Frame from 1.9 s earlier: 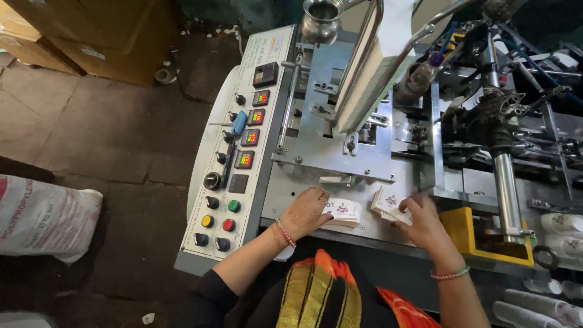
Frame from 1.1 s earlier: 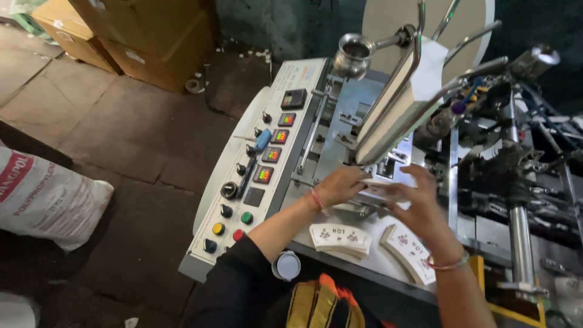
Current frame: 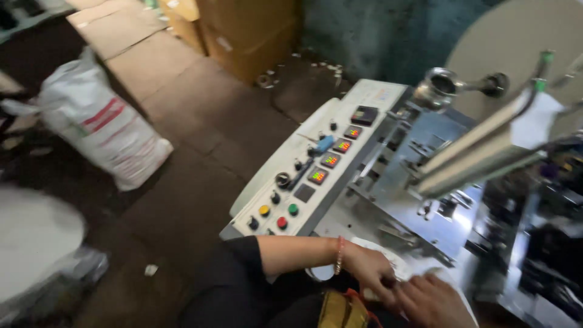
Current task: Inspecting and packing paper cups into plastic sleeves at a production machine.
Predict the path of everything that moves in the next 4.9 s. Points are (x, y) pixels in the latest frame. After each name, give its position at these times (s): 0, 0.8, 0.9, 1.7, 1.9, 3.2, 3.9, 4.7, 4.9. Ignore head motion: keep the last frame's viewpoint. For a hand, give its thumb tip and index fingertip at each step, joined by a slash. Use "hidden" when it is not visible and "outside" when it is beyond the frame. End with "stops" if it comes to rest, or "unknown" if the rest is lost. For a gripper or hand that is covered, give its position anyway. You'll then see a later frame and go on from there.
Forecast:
stack of printed paper cup blanks: (378, 254) (378, 254) (378, 254) (378, 254) (378, 254) (378, 254) (376, 249) (402, 249) (396, 238)
thin bunch of paper cup blanks: (394, 283) (379, 291) (378, 285) hidden hidden hidden hidden hidden hidden
left hand: (388, 306)/(379, 294) (379, 309)/(384, 290) (378, 302)/(386, 284) (375, 239)/(371, 216) (379, 234)/(378, 221) (378, 294)/(385, 289) (370, 251)/(373, 231) (376, 249)/(389, 236) (389, 254)/(400, 237)
right hand: (407, 304)/(399, 290) (389, 320)/(390, 311) (385, 307)/(388, 300) (432, 275)/(443, 266) (438, 274)/(449, 269) (381, 268)/(389, 272) (379, 256)/(390, 237) (408, 267)/(415, 239) (392, 255)/(418, 224)

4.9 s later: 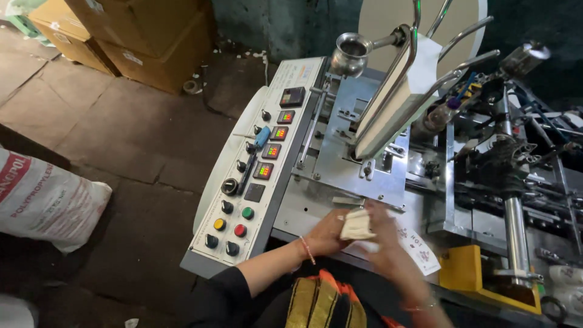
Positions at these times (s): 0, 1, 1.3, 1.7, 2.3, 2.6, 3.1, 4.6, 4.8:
stack of printed paper cup blanks: (358, 225) (351, 206) (341, 198) (400, 136) hidden hidden hidden hidden hidden
stack of printed paper cup blanks: hidden hidden hidden hidden hidden hidden (429, 272) (376, 271) (361, 263)
left hand: (356, 242)/(362, 222) (377, 191)/(374, 153) (355, 178)/(348, 142) (297, 160)/(312, 147) (313, 194)/(313, 206) (335, 220)/(332, 219) (368, 251)/(365, 256) (350, 259)/(347, 265) (344, 249)/(343, 241)
right hand: (358, 243)/(373, 207) (359, 206)/(352, 198) (343, 211)/(339, 204) (435, 169)/(452, 146) (473, 141)/(470, 130) (409, 246)/(414, 231) (403, 263)/(412, 251) (362, 265)/(367, 255) (375, 260)/(374, 254)

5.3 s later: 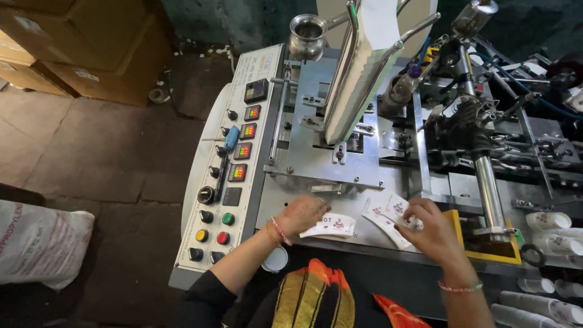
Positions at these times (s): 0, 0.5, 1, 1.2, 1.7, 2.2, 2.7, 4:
stack of printed paper cup blanks: (384, 224) (384, 224) (384, 224) (384, 224) (379, 216) (375, 211) (372, 236) (331, 225)
thin bunch of paper cup blanks: (397, 209) (351, 255) (340, 255) (340, 250) (339, 222) hidden hidden hidden
left hand: (326, 212)/(323, 210) (338, 265)/(350, 258) (344, 270)/(339, 261) (341, 267)/(348, 257) (337, 229)/(330, 234) (329, 241)/(324, 218) (352, 244)/(349, 247) (329, 235)/(328, 228)
right hand: (395, 231)/(403, 220) (361, 263)/(353, 245) (354, 261)/(348, 252) (344, 251)/(348, 244) (345, 227)/(349, 219) (372, 226)/(380, 222) (367, 252)/(372, 244) (354, 233)/(341, 219)

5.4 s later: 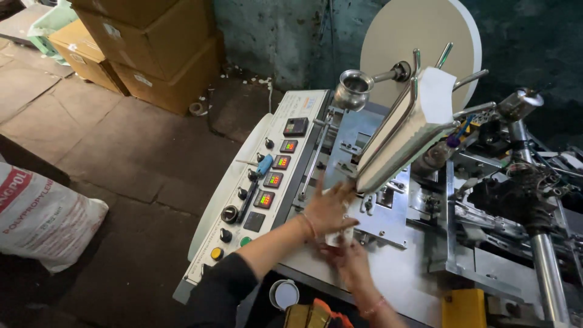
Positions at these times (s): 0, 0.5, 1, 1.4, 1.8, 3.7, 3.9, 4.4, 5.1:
stack of printed paper cup blanks: (341, 228) (363, 206) (458, 80) hidden hidden hidden hidden hidden hidden
left hand: (363, 223)/(359, 184) (328, 203)/(320, 167) (306, 245)/(304, 248) (317, 266)/(314, 269) outside unknown
right hand: (345, 240)/(338, 236) (389, 230)/(393, 219) (463, 130)/(465, 115) (479, 269)/(476, 250) outside unknown

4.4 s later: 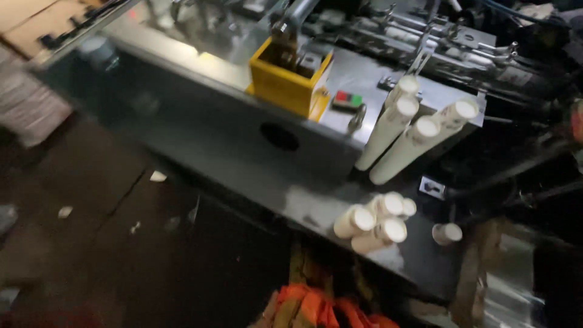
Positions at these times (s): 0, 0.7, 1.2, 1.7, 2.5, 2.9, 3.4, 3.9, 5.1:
stack of white paper cups: (379, 236) (379, 236) (379, 236) (379, 236) (305, 255) (304, 261) (304, 263) (296, 272) (301, 267)
stack of white paper cups: (354, 221) (354, 221) (354, 221) (354, 221) (281, 250) (281, 258) (279, 263) (280, 257) (283, 256)

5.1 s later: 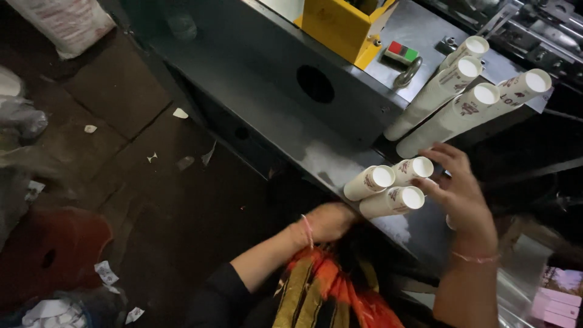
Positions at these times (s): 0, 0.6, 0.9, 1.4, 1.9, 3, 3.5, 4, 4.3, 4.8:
stack of white paper cups: (392, 201) (415, 221) (388, 204) (388, 203) (385, 208) (480, 256) (480, 235) (390, 208) stops
short stack of white paper cups: hidden hidden hidden hidden hidden (378, 242) (384, 217) (444, 239) stops
left hand: (347, 219)/(357, 216) (371, 223)/(373, 223) (336, 225)/(337, 225) (340, 223)/(337, 224) (377, 237)/(372, 212) (374, 242)/(383, 237) (384, 231)/(386, 207) (349, 209)/(348, 204) (345, 205)/(344, 202) (343, 216)/(342, 210)
right hand: (417, 179)/(423, 154) (402, 233)/(411, 216) (374, 218)/(384, 202) (380, 220)/(384, 207) (375, 245)/(388, 232) (440, 244)/(440, 230) (436, 229)/(455, 213) (375, 221)/(388, 200) (389, 220)/(398, 203) (406, 200)/(430, 194)

